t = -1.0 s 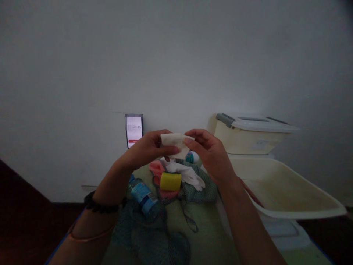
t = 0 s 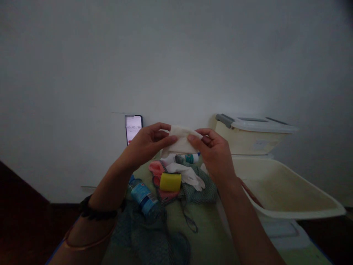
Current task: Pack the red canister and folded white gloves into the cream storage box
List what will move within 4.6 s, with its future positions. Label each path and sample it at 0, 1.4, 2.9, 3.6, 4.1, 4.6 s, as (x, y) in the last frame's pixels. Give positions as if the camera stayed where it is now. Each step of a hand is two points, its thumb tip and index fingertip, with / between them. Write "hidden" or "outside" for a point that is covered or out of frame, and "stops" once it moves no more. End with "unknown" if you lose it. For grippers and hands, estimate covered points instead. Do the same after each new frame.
folded white cloth: (182, 139) (255, 148) (176, 160) (178, 147) (263, 159) (299, 163)
cream storage box: (276, 193) (276, 193) (276, 193) (276, 193) (276, 193) (286, 202)
left hand: (179, 140)/(177, 137) (249, 148)/(247, 149) (181, 144)/(180, 151) (180, 137)/(177, 140) (227, 159)/(217, 162) (240, 170)/(232, 167)
right hand: (188, 136)/(192, 135) (265, 152)/(261, 137) (190, 147)/(187, 148) (178, 141)/(175, 140) (266, 150)/(256, 149) (311, 151)/(295, 151)

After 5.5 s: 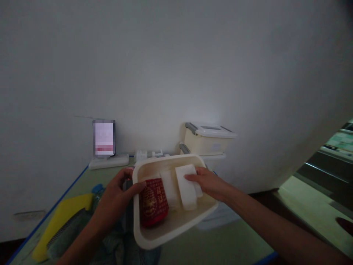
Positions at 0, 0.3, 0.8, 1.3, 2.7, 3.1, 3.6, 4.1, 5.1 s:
folded white cloth: (187, 185) (182, 187) (184, 186) (180, 181) hidden (186, 185) (202, 192) (230, 196) (222, 186)
cream storage box: (175, 200) (173, 201) (174, 201) (174, 200) (172, 201) (173, 202) (189, 201) (221, 192) (225, 184)
red canister with gold print: (153, 202) (153, 203) (156, 203) (155, 202) (157, 202) (158, 203) (171, 206) (206, 194) (207, 187)
left hand: (145, 179)/(139, 179) (145, 182)/(140, 179) (147, 185)/(142, 179) (146, 184)/(142, 178) (147, 184)/(143, 177) (147, 184)/(142, 178) (156, 181)/(153, 177) (197, 173)/(189, 172) (152, 174)/(149, 174)
right hand: (183, 177)/(180, 177) (181, 178)/(177, 177) (184, 177)/(184, 173) (178, 196)/(184, 191) unknown

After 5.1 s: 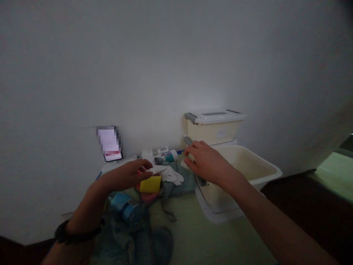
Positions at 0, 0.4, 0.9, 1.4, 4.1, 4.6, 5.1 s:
folded white cloth: (233, 176) (230, 173) (230, 173) (230, 173) (173, 186) (172, 183) (171, 183)
cream storage box: (243, 174) (243, 174) (243, 174) (243, 174) (159, 191) (159, 188) (160, 187)
white lid with gray handle: (226, 208) (226, 208) (226, 208) (226, 208) (226, 208) (226, 208) (227, 198)
red canister with gold print: (215, 179) (215, 176) (215, 176) (215, 176) (133, 195) stops
white gloves: (167, 174) (150, 168) (156, 168) (159, 170) hidden hidden hidden
left hand: (153, 172)/(152, 172) (140, 175)/(140, 176) (145, 182)/(148, 179) (144, 182)/(145, 180) (106, 174)/(116, 168) (105, 176)/(111, 171) unknown
right hand: (186, 159)/(186, 157) (158, 172)/(160, 168) (164, 173)/(162, 175) (167, 170)/(164, 172) unknown

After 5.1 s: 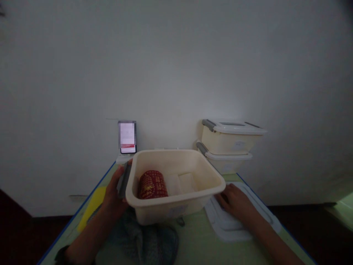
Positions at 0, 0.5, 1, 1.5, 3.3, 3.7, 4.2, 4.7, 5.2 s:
cream storage box: (172, 186) (173, 187) (171, 200) (175, 199) (171, 196) (170, 189) (175, 185) (162, 177) (165, 176)
white lid with gray handle: (241, 211) (253, 199) hidden (171, 147) (174, 160) (170, 147) (170, 145) (164, 142) (166, 145)
red canister with gold print: (151, 187) (151, 186) (151, 186) hidden (191, 193) (190, 184) (191, 180) (180, 176) (180, 176)
right hand: (217, 193)/(218, 198) (245, 178)/(246, 191) (180, 148)/(187, 162) (176, 169)/(178, 167) unknown

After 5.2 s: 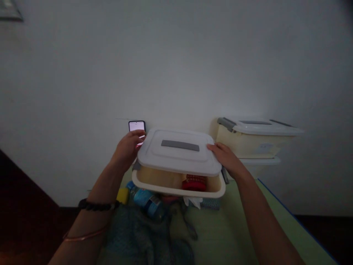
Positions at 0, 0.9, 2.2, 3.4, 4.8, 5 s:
cream storage box: (178, 180) (180, 187) (165, 183) (180, 195) (182, 197) (182, 199)
white lid with gray handle: (180, 150) (183, 157) (186, 161) (180, 166) stops
red canister with gold print: (194, 181) (191, 189) (191, 189) hidden hidden hidden
left hand: (145, 141)/(146, 134) (147, 149)/(155, 139) (152, 155)/(160, 145) (158, 147)/(154, 155) (156, 139)/(155, 147) (157, 140)/(153, 137)
right hand: (208, 145)/(207, 151) (195, 155)/(194, 149) (185, 155)/(199, 155) (222, 169)/(214, 165) unknown

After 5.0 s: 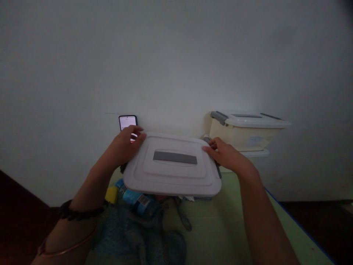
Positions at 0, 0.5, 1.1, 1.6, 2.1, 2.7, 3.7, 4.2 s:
left hand: (148, 135)/(144, 133) (175, 169)/(172, 144) (146, 142)/(145, 140) (148, 144)/(141, 140) (146, 141)/(143, 143) (140, 147)/(144, 140) (143, 149)/(143, 142) (142, 150)/(143, 142)
right hand: (204, 147)/(207, 149) (186, 147)/(188, 136) (200, 149)/(202, 151) (199, 149)/(207, 157) (199, 149)/(206, 158) (198, 149)/(204, 160) (212, 156)/(204, 154) (210, 160)/(202, 157)

